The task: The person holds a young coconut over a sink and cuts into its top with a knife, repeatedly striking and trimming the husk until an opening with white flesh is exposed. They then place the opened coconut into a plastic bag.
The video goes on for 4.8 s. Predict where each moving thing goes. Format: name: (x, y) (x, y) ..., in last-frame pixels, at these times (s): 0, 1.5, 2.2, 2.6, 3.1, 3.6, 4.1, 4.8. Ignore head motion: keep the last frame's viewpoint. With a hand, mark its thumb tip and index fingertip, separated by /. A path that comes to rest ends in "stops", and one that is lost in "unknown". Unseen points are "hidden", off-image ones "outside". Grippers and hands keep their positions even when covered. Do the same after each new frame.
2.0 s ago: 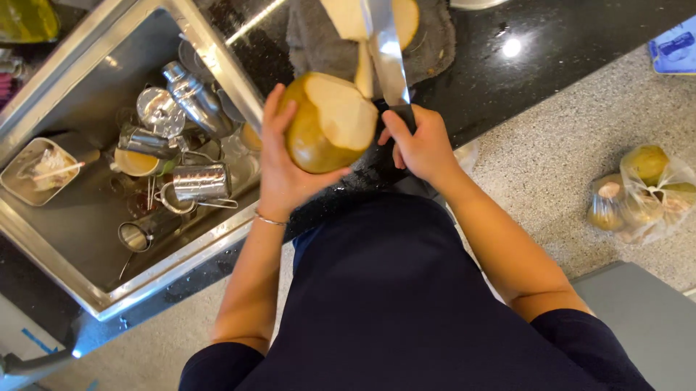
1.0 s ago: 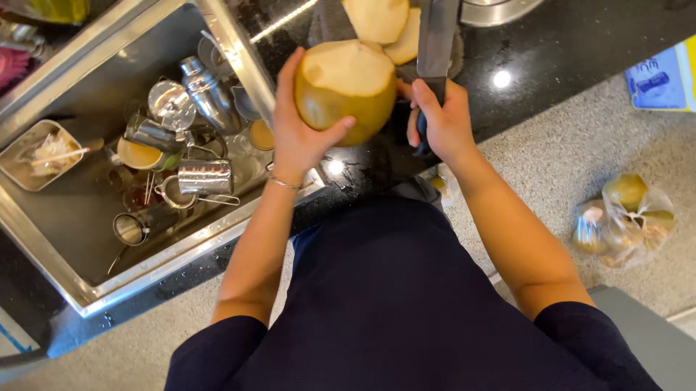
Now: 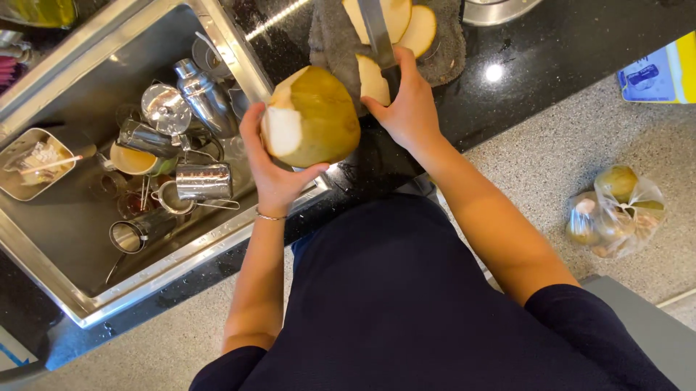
young green coconut: (311, 117) (343, 116) (369, 82) (390, 78) (397, 64) (403, 65) (408, 55) (414, 62)
large knife with black handle: (376, 30) outside (516, 5) (608, 27) (493, 21) (419, 33) (417, 36) (438, 62)
bunch of broad coconut husk slices: (394, 22) (405, 22) (455, 32) (543, 33) (556, 23) stops
green-skinned husk wedge: (372, 80) (403, 39) (493, 36) (592, 36) (489, 97) stops
left hand: (330, 166)/(249, 105) (360, 164)/(307, 95) (370, 120)/(338, 37) (396, 94)/(366, 35) (405, 84)/(372, 33) (421, 90)/(390, 45) (426, 84)/(399, 43) (430, 78)/(408, 33)
right hand: (363, 99)/(388, 54) (401, 47)/outside (447, 46)/(493, 24) (553, 48)/(607, 34) (484, 84)/(505, 59) (437, 108)/(450, 99) (444, 107)/(452, 103) (450, 129)/(462, 125)

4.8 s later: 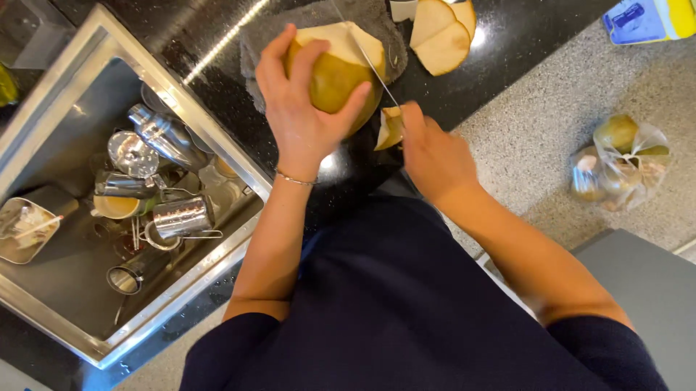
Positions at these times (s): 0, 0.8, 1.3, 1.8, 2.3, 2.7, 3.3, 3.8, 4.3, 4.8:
young green coconut: (337, 76) (315, 81) (318, 77) (321, 70) (320, 71) (322, 68) (325, 62) (324, 59) (304, 73) (287, 113)
large knife with black handle: (370, 63) (338, 52) (344, 57) (353, 55) (347, 47) (349, 39) (350, 42) (360, 64) (352, 37) (385, 50)
rounded coconut husk slice: hidden hidden hidden hidden hidden hidden hidden hidden (368, 21) outside
left hand: (360, 87)/(321, 48) (354, 109)/(301, 40) (353, 113)/(289, 31) (349, 110)/(285, 28) (347, 106)/(285, 26) (348, 119)/(294, 35) (354, 102)/(293, 19) (352, 100)/(289, 15) (329, 121)/(261, 38) (318, 158)/(248, 107)
right hand: (399, 131)/(410, 125) (380, 115)/(390, 106) (379, 113)/(391, 95) (382, 113)/(394, 99) (383, 99)/(397, 89) (380, 96)/(392, 71) (383, 107)/(394, 53) (396, 127)/(416, 79) (395, 113)/(401, 73) (402, 124)/(410, 103)

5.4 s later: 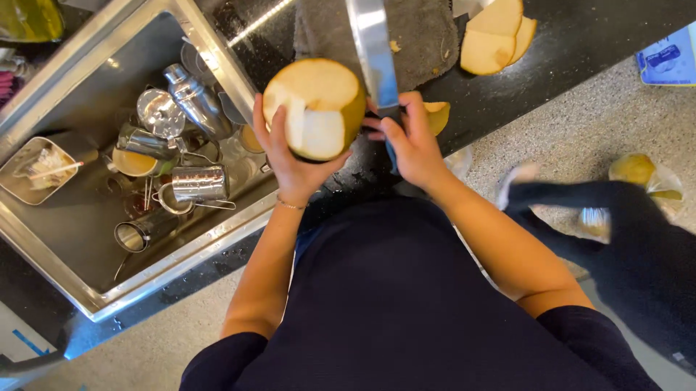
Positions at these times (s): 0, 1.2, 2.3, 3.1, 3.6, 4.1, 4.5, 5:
young green coconut: (314, 109) (330, 63) (333, 58) (356, 73) (340, 83) (305, 130) (309, 147) (322, 138)
large knife with black handle: (376, 60) (347, 35) (359, 27) (389, 71) (377, 53) (411, 62) (382, 75) (402, 63)
small pale husk slice: hidden hidden hidden hidden (390, 54) (428, 13) outside outside
left hand: (347, 148)/(280, 108) (361, 98)/(314, 35) (346, 76)/outside (379, 95)/(342, 24) (354, 110)/(319, 38) (323, 176)/(268, 128) (332, 184)/(252, 137) (349, 178)/(268, 137)
right hand: (383, 123)/(384, 107) (381, 106)/(390, 97) (391, 94)/(402, 85) (426, 145)/(437, 133) (418, 116)/(430, 106) (410, 124)/(415, 118) (384, 139)/(381, 129) (408, 136)/(407, 130)

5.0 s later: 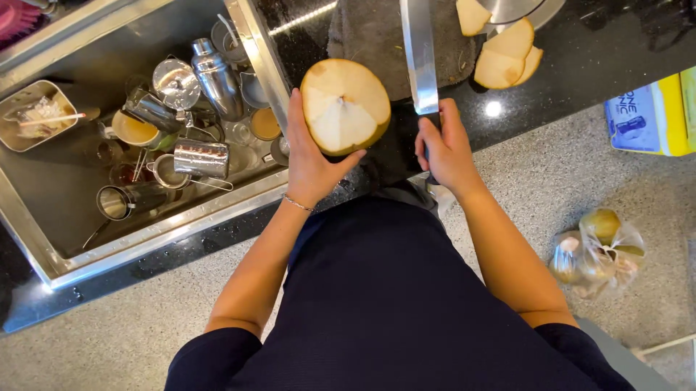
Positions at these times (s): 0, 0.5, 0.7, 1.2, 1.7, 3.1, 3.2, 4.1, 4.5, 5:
young green coconut: (345, 106) (349, 109) (348, 106) (347, 106) (341, 106) (35, 198) (31, 182) (109, 84) (128, 40) (87, 53)
large knife with black handle: (421, 65) (422, 66) (419, 64) (389, 47) (377, 38) stops
left hand: (362, 153)/(293, 93) (366, 148)/(342, 101) (367, 149)/(346, 103) (300, 128)/(301, 112) (302, 126)/(303, 106) outside/(30, 187) (5, 227)/(37, 178) (56, 50)/(89, 47) outside (28, 67)/(63, 32)
right hand: (425, 120)/(424, 116) (432, 130)/(441, 113) (432, 131)/(440, 112) (412, 104)/(417, 82) (378, 135)/(386, 87) outside outside (104, 57)/(93, 60) (150, 10)/outside (58, 12)/outside

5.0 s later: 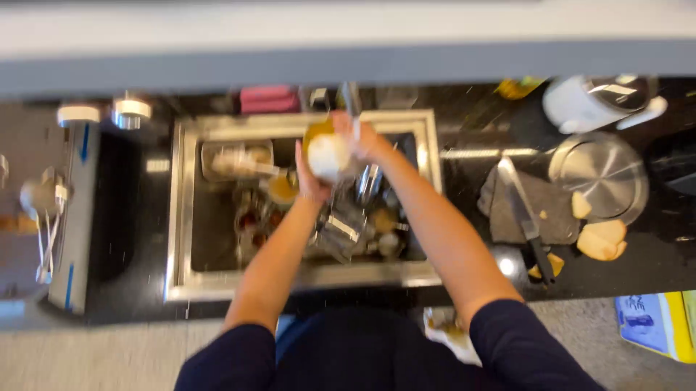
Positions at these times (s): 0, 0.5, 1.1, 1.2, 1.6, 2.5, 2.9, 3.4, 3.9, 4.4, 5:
young green coconut: (328, 150) (372, 159) (330, 159) (328, 156) (354, 156) (356, 173) (367, 177) (371, 182) (311, 187) (266, 188) (216, 217)
left hand: (296, 146)/(324, 134) (367, 129)/(360, 130) (297, 151)/(307, 138) (295, 147)/(325, 142) (331, 141)/(328, 128) (305, 128)/(332, 141) (324, 92)/(326, 104) (336, 138)/(342, 145) (291, 188)/(314, 182) (300, 212)/(243, 166) (281, 223)/(223, 190)
right hand: (334, 125)/(334, 118) (405, 155)/(381, 144) (353, 134)/(344, 142) (340, 137)/(343, 125) (382, 142)/(358, 144) (384, 174)/(366, 168) (378, 177)/(392, 161) (403, 185)/(387, 180) (366, 178)/(355, 178) (364, 201)/(381, 197) (323, 200)/(307, 195)

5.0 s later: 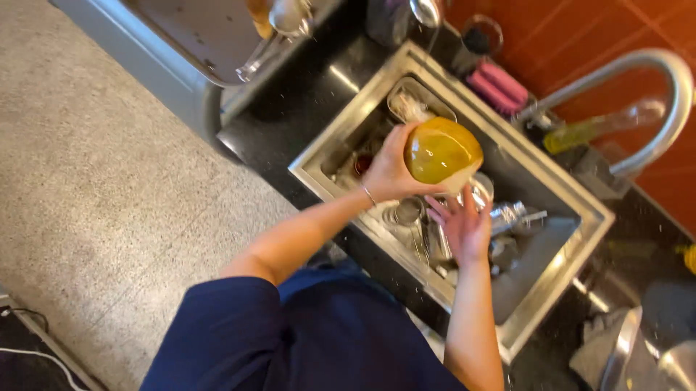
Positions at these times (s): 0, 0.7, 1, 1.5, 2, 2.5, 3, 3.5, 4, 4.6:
young green coconut: (443, 154) outside outside outside outside hidden hidden hidden hidden hidden
small pale husk slice: (679, 383) (679, 383) (679, 383) (679, 383) (679, 383) (679, 383) (679, 383) (679, 383) outside outside
left hand: (447, 192)/(430, 125) outside outside/(233, 3) outside (212, 99)/(218, 72) (330, 226)/(344, 216) (424, 341)/(430, 334) (527, 359)/(528, 351) (611, 358)/(627, 364) (674, 383)/(686, 384)
right hand: (475, 198)/(453, 178) (267, 13)/outside outside (255, 6)/outside (239, 75)/(248, 56) (356, 212)/(363, 203) (451, 315)/(451, 305) (532, 359)/(542, 360) (591, 390)/outside outside

